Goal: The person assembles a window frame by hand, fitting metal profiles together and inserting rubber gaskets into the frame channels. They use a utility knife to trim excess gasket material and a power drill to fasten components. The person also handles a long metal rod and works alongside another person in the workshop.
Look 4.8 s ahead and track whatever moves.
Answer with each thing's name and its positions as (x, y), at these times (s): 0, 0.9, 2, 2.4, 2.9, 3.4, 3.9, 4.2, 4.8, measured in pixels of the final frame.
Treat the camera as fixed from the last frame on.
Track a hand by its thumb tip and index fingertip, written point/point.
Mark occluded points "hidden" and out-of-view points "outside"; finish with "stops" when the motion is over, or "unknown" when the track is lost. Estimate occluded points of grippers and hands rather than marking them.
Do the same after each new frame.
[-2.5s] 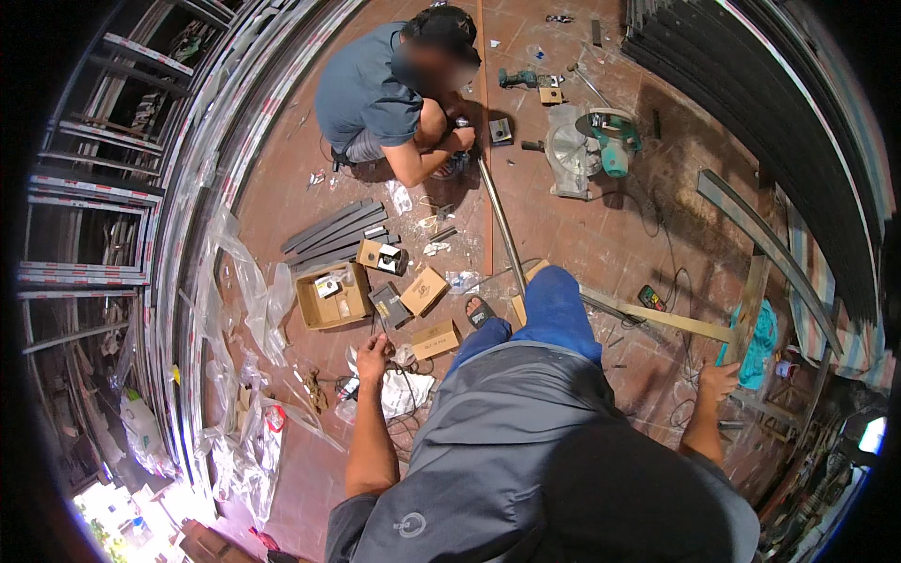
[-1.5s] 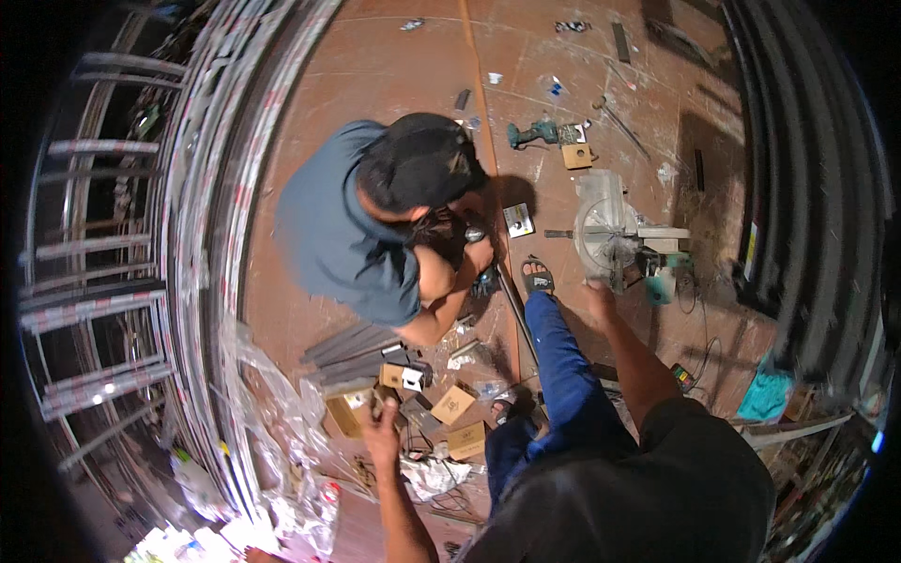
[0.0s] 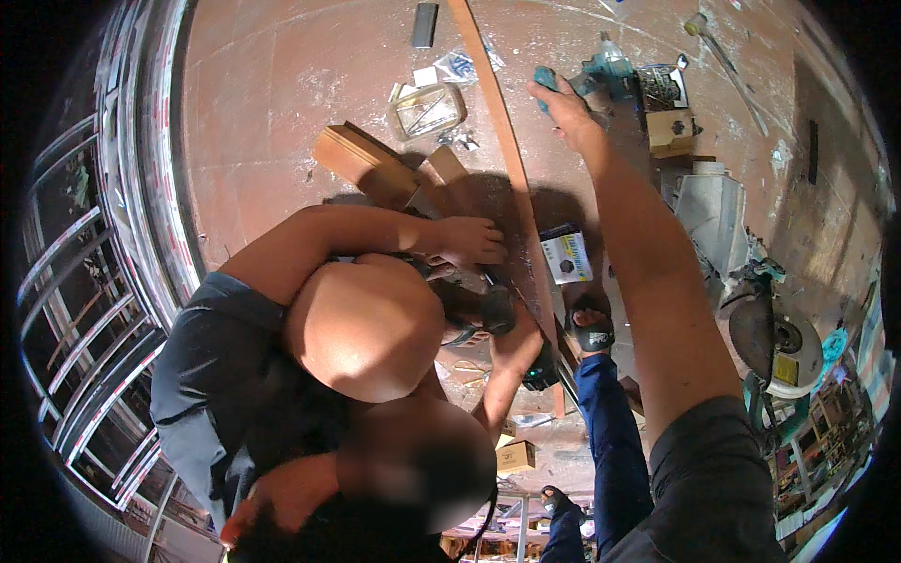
teal cordless drill: (586, 80) (575, 140) (616, 475) outside outside outside outside outside outside
left hand: (479, 277)/(500, 258) (484, 277)/(506, 258) (248, 505)/(249, 477) (412, 546)/(434, 533) outside outside outside outside outside
right hand: (525, 85)/(548, 75) (563, 150)/(571, 148) (612, 467)/(613, 463) outside outside outside outside outside outside

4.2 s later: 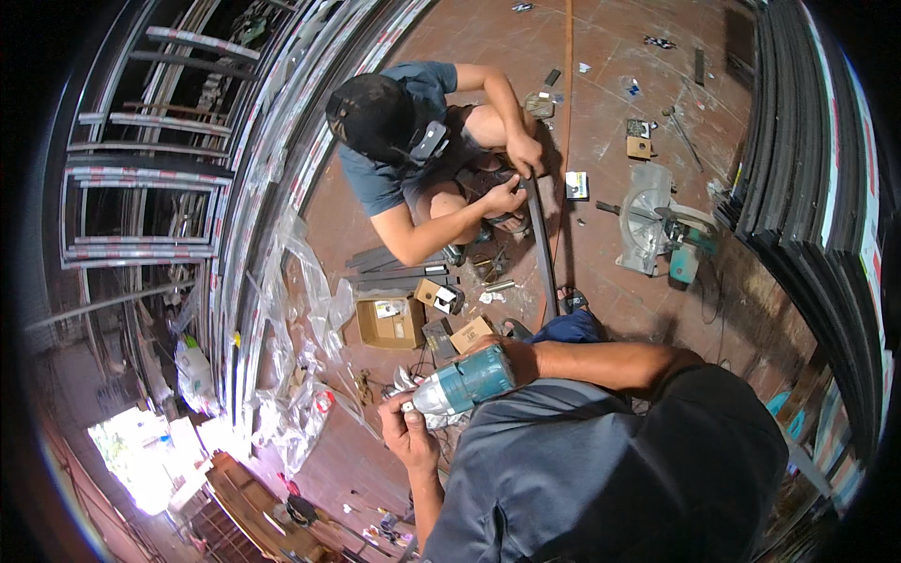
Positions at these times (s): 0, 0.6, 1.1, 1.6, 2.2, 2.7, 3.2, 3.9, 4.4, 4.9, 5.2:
teal cordless drill: (469, 380) (562, 353) (513, 397) (451, 491) (412, 517) (379, 512) (315, 490) (262, 491) (255, 491) (253, 509) (248, 509)
left hand: (409, 407)/(412, 398) (502, 392)/(509, 393) (460, 442)/(475, 441) (431, 501)/(443, 498) (412, 528)/(414, 522) (386, 531)/(390, 530) (314, 525)/(316, 522) (267, 516)/(273, 515) (260, 512)/(265, 509) (261, 526)/(262, 524) (255, 526)/(255, 524)
right hand: (480, 394)/(461, 376) (554, 360)/(538, 353) (512, 404)/(491, 399) (455, 493)/(439, 484) (413, 513)/(401, 513) (383, 514)/(376, 511) (329, 500)/(323, 499) (268, 494)/(270, 497) (260, 494)/(262, 496) (257, 510)/(259, 514) (253, 512)/(255, 512)

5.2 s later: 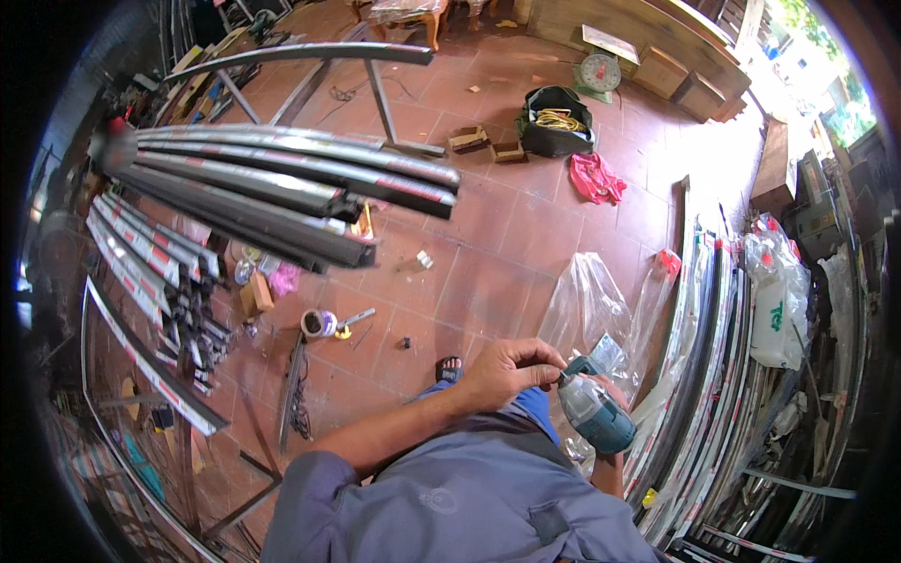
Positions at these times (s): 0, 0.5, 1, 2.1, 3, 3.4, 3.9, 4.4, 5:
teal cordless drill: (597, 407) (642, 231) (625, 122) (578, 24) outside outside (341, 20) (321, 57) (276, 74)
long dark aluminium profile with white tape: (303, 52) (303, 52) (303, 52) (303, 52) (303, 52) (303, 52) (303, 52) (258, 61) (242, 80)
left hand: (554, 374)/(561, 366) (603, 188)/(603, 193) (585, 93)/(587, 97) (555, 11)/(552, 15) outside/(413, 9) (351, 45)/(349, 54) (351, 40)/(347, 47) (280, 41)/(268, 50) (257, 70)/(246, 81)
right hand: (574, 398)/(579, 375) (625, 234)/(620, 214) (614, 122)/(607, 105) (569, 29)/(568, 30) outside outside (347, 18)/(344, 19) (328, 54)/(327, 53) (273, 85)/(274, 83)

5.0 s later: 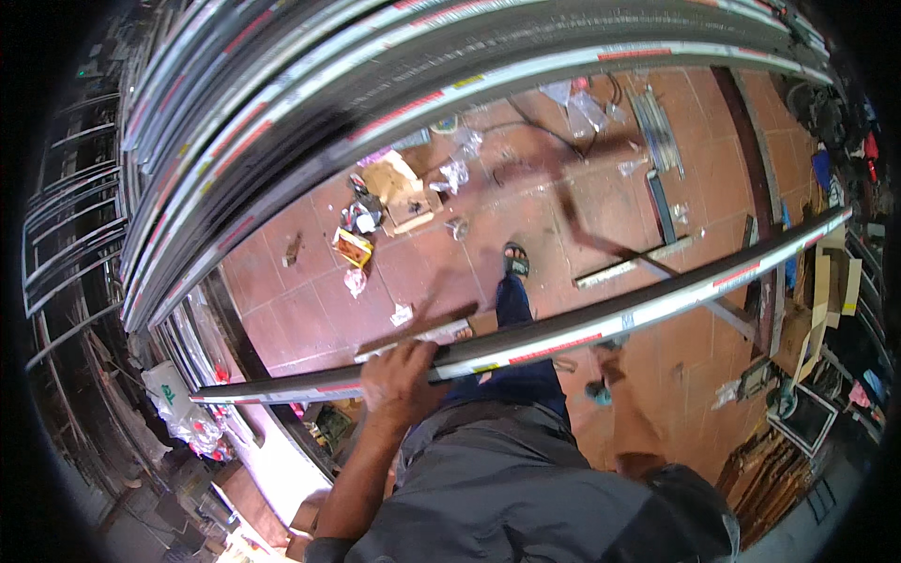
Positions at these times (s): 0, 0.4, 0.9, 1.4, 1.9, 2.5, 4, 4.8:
teal cordless drill: (605, 363) (599, 326) (596, 352) (585, 330) (595, 328) (598, 323) (351, 484) (391, 474)
long dark aluminium profile with white tape: (542, 338) (542, 255) (531, 242) (518, 259) (503, 259) (389, 201) hidden hidden
left hand: (445, 379)/(432, 347) (401, 306)/(385, 278) (419, 279)/(380, 249) (425, 277)/(386, 251) (436, 274)/(390, 248) (486, 401)/(467, 377) (377, 522)/(382, 510) (384, 472)/(387, 466)
right hand: (594, 341)/(600, 345) (584, 318)/(589, 325) (580, 345)/(586, 350) (572, 308)/(575, 313) (582, 316)/(583, 312) (588, 325)/(589, 325) (355, 487)/(348, 479) (358, 449)/(350, 444)

